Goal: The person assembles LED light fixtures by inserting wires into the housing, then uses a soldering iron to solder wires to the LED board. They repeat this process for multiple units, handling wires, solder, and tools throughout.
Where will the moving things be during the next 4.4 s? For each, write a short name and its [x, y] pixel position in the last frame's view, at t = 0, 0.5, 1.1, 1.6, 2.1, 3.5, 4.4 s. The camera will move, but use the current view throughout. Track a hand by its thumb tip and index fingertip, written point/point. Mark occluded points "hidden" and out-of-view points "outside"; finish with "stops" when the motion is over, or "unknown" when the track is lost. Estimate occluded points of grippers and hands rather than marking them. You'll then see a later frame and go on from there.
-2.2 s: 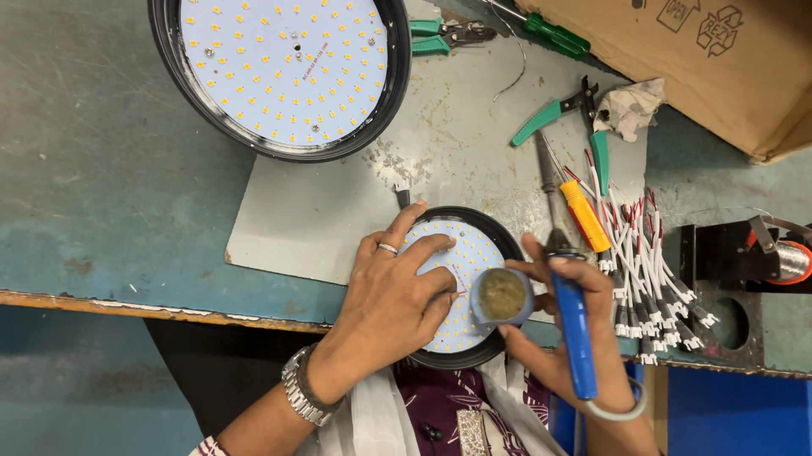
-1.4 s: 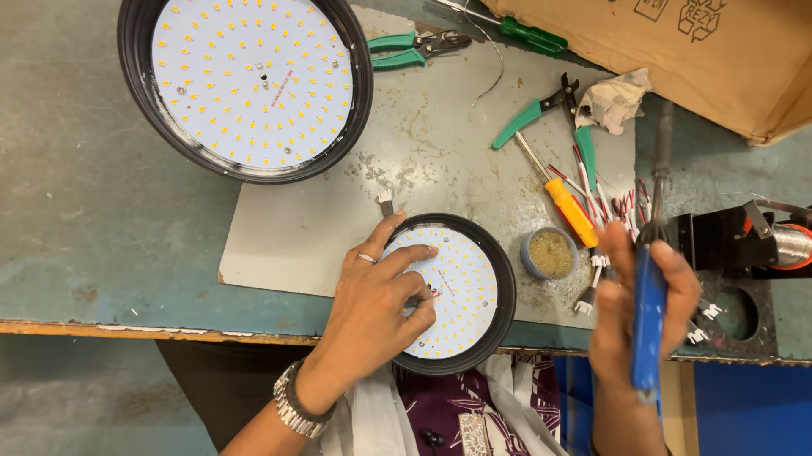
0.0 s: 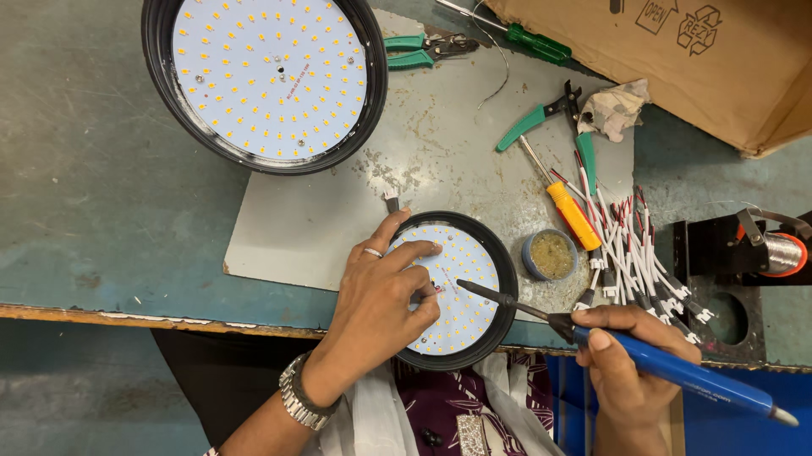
blue soldering iron: [615, 347] [602, 347] [612, 344] [621, 345] [643, 348] outside outside
round black LED fixture: [268, 66] [268, 66] [268, 66] [268, 66] [268, 66] [268, 66] [252, 58]
left hand: [430, 298]/[421, 303] [433, 295]/[422, 299] [432, 295]/[422, 300] [430, 294]/[421, 300] [407, 271]/[405, 239] [387, 180]/[377, 137] [333, 99]/[327, 53]
right hand: [597, 328]/[590, 312] [576, 330]/[569, 314] [581, 326]/[576, 307] [598, 325]/[591, 308] [631, 330]/[628, 313] [800, 439]/[784, 422] [739, 306]/[764, 302]

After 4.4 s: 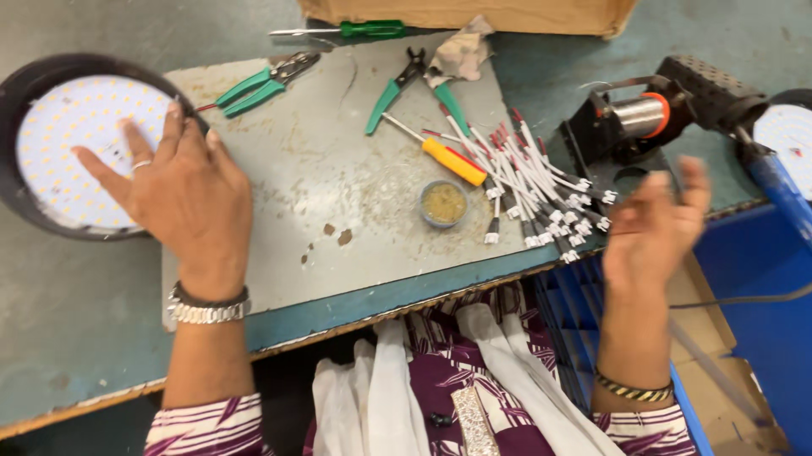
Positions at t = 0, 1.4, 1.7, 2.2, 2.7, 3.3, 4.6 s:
round black LED fixture: [95, 149] [248, 387] [262, 388] [286, 402] [262, 403] [208, 428] [286, 349]
yellow and red screwdriver: [439, 152] [408, 328] [384, 363] [378, 397] [364, 400] [328, 435] [272, 190]
left hand: [205, 152]/[182, 117] [279, 432]/[268, 405] [306, 426]/[309, 419] [329, 452]/[316, 435] [300, 454]/[280, 442] outside/[200, 434] [315, 402]/[291, 370]
right hand: [654, 172]/[678, 158] [422, 345]/[396, 319] [419, 384]/[363, 354] [410, 419]/[367, 388] [383, 414]/[345, 380] [337, 419]/[311, 452] [477, 133]/[494, 124]

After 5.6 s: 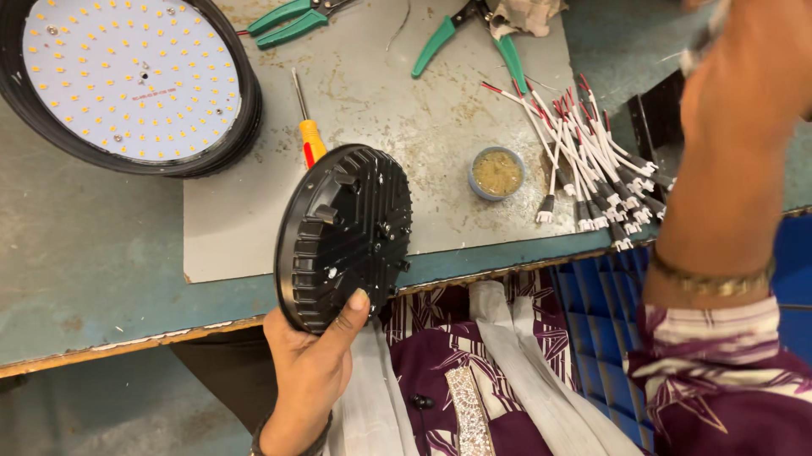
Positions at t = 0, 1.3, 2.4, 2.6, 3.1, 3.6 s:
round black LED fixture: [345, 238] [372, 276] [394, 206] [393, 210] [460, 272] [458, 271]
white wire with connector: hidden [440, 273] [475, 233] [473, 237] hidden hidden
left hand: [360, 302]/[351, 291] [400, 327]/[395, 322] [417, 284]/[424, 282] [424, 287]/[422, 274] [457, 347]/[494, 323] [451, 346]/[488, 318]

